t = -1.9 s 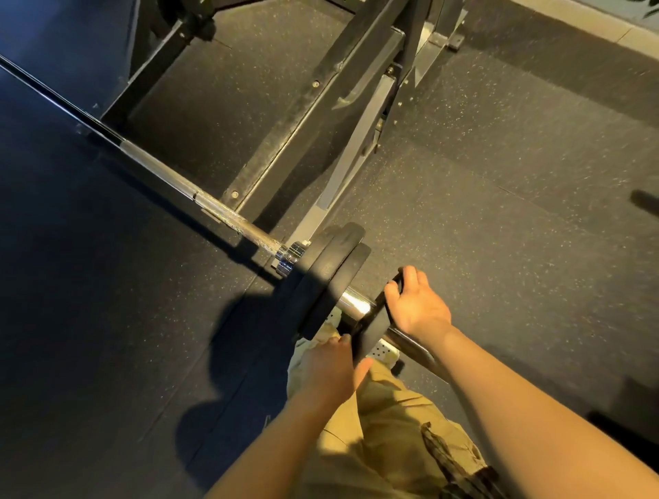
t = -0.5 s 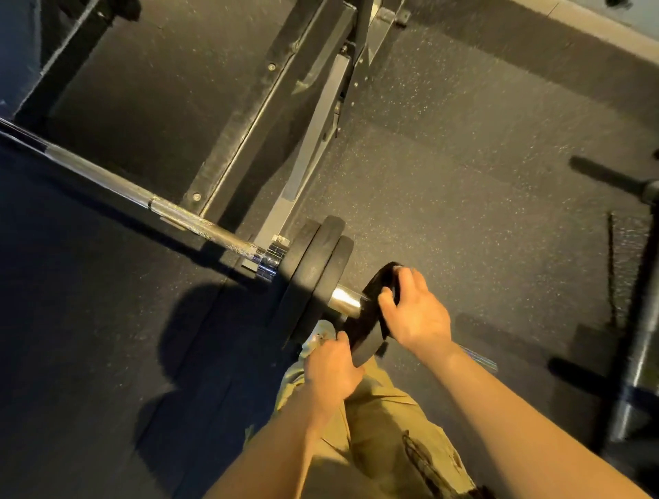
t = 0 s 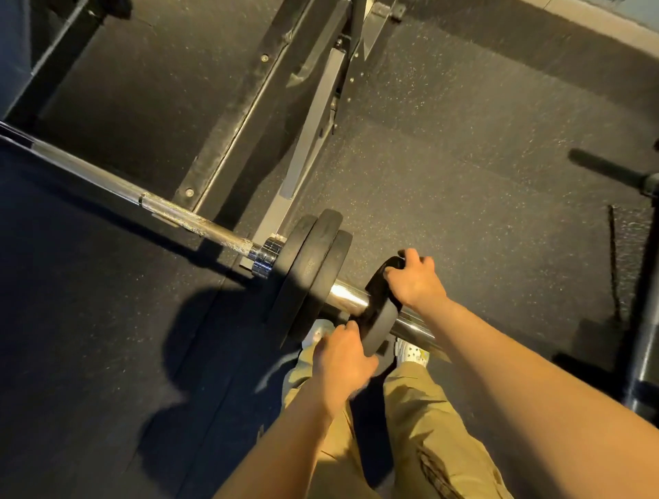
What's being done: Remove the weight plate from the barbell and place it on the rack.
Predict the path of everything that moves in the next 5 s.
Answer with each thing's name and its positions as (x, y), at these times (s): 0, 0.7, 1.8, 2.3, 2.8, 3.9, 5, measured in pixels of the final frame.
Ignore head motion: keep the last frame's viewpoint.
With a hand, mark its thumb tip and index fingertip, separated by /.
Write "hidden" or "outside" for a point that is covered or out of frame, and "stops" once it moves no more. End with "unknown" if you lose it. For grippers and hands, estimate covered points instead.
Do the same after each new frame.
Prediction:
small black 2.5 kg weight plate: (382, 308) (395, 327) (456, 352) (489, 359) (493, 368) (580, 436) (550, 217)
left hand: (373, 352)/(357, 339) (393, 363)/(383, 348) (452, 393)/(429, 358) (496, 398)/(466, 367) (488, 406)/(469, 372) (557, 445)/(548, 417) (533, 230)/(518, 215)
right hand: (389, 270)/(397, 256) (404, 277)/(395, 271) (470, 327)/(465, 300) (492, 324)/(480, 313) (506, 341)/(496, 325) (615, 444)/(598, 432) (586, 216)/(577, 212)

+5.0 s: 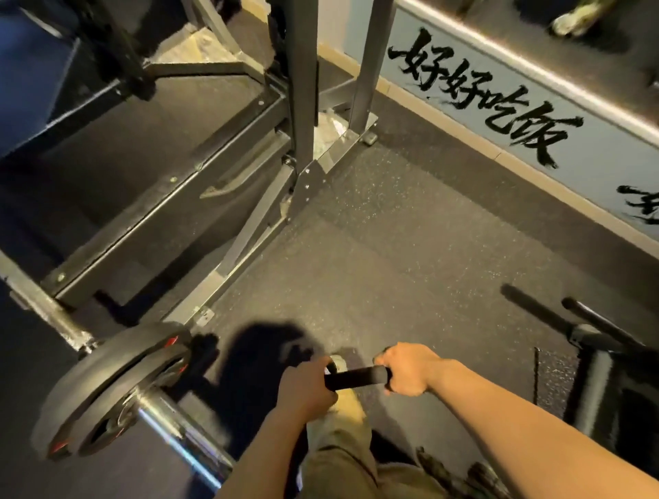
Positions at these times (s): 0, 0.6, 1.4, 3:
small black 2.5 kg weight plate: (357, 378) (432, 230) outside outside
left hand: (338, 388)/(336, 368) (422, 232)/(410, 220) outside outside
right hand: (384, 386)/(382, 379) (449, 243)/(450, 233) outside outside

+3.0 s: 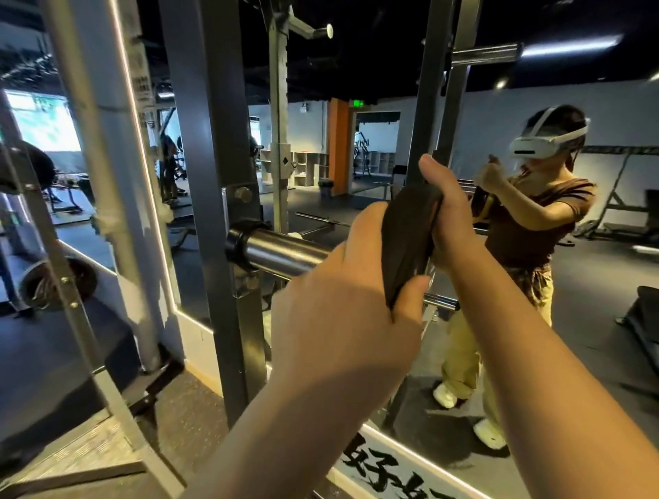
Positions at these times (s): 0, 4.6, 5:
small black 2.5 kg weight plate: (410, 247) (266, 249) (257, 250)
left hand: (445, 261)/(408, 182) (234, 220)/(219, 177) (271, 411)/(244, 370)
right hand: (413, 157)/(404, 170) (313, 280)/(305, 288) (327, 382)/(320, 397)

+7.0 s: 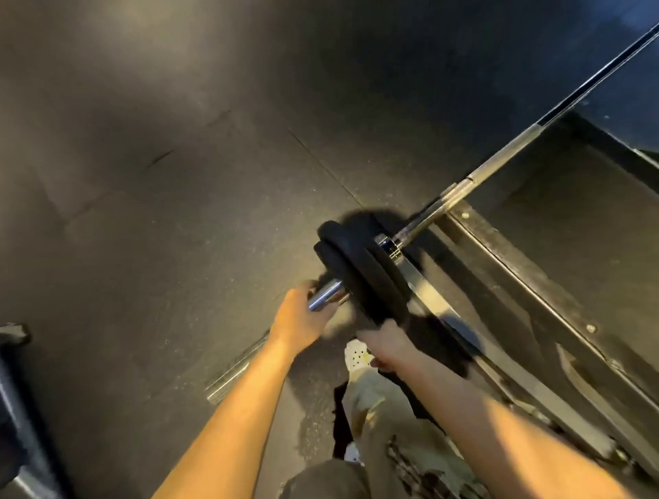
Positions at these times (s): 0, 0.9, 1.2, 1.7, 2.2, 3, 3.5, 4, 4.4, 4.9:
small black 2.5 kg weight plate: (350, 282) (345, 286) (344, 288) (350, 297) (334, 291) (314, 314) (297, 334) (275, 335) (271, 352) (253, 363)
left hand: (335, 304)/(317, 282) (322, 246)/(331, 253) (331, 251)/(325, 248) (340, 262)/(329, 245) (326, 265)/(316, 245) (300, 302)/(296, 268) (287, 323)/(282, 288) (265, 303)/(263, 297) (258, 316)/(262, 302) (233, 365)/(237, 329)
right hand: (360, 330)/(384, 320) (357, 333)/(376, 304) (357, 335)/(382, 310) (361, 322)/(379, 313) (351, 316)/(365, 303) (329, 347)/(342, 329) (308, 365)/(326, 350) (290, 371)/(300, 347) (279, 383)/(290, 353) (258, 395)/(275, 375)

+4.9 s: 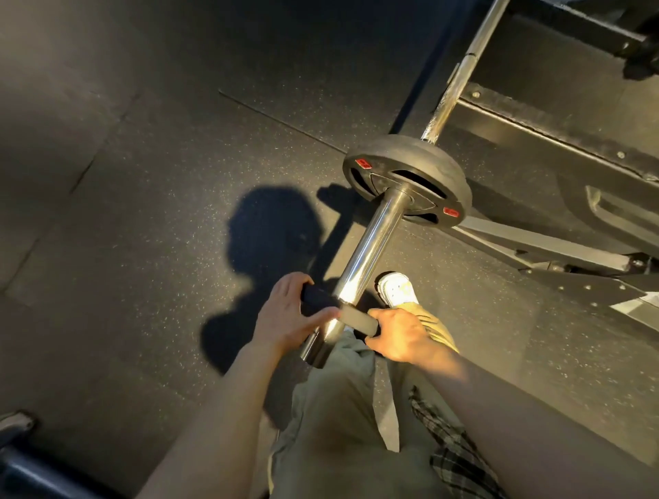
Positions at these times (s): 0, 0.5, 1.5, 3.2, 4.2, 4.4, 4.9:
small black 2.5 kg weight plate: (341, 312) (327, 321) (319, 338) outside hidden hidden hidden
left hand: (338, 314)/(315, 285) (305, 286)/(306, 295) (298, 321)/(302, 309) outside unknown
right hand: (366, 335)/(367, 314) (338, 343)/(352, 321) (324, 372)/(334, 352) unknown

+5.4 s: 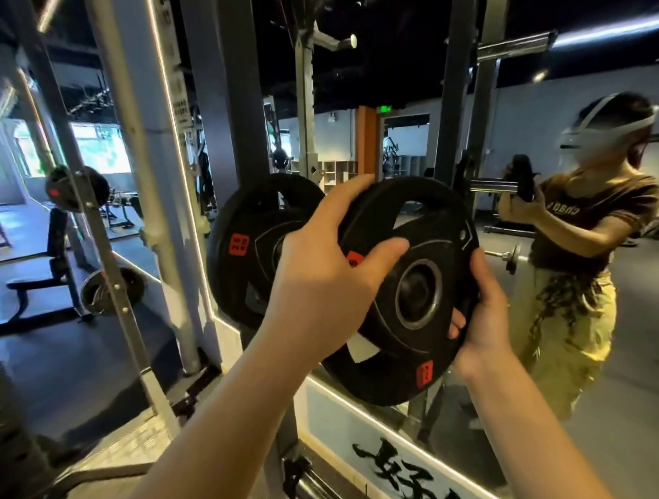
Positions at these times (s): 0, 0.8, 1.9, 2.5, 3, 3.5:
small black 2.5 kg weight plate: (404, 290) (404, 287) (374, 279) (382, 271) (379, 271) (376, 270)
left hand: (401, 242)/(384, 176) (404, 260)/(369, 187) (408, 204)/(395, 159) (343, 270)/(324, 219) (354, 238)/(342, 178) (359, 223)/(352, 171)
right hand: (478, 253)/(440, 281) (464, 239)/(428, 277) (410, 283)/(364, 287) (429, 204)/(396, 228) (421, 255)/(390, 262) (413, 233)/(386, 242)

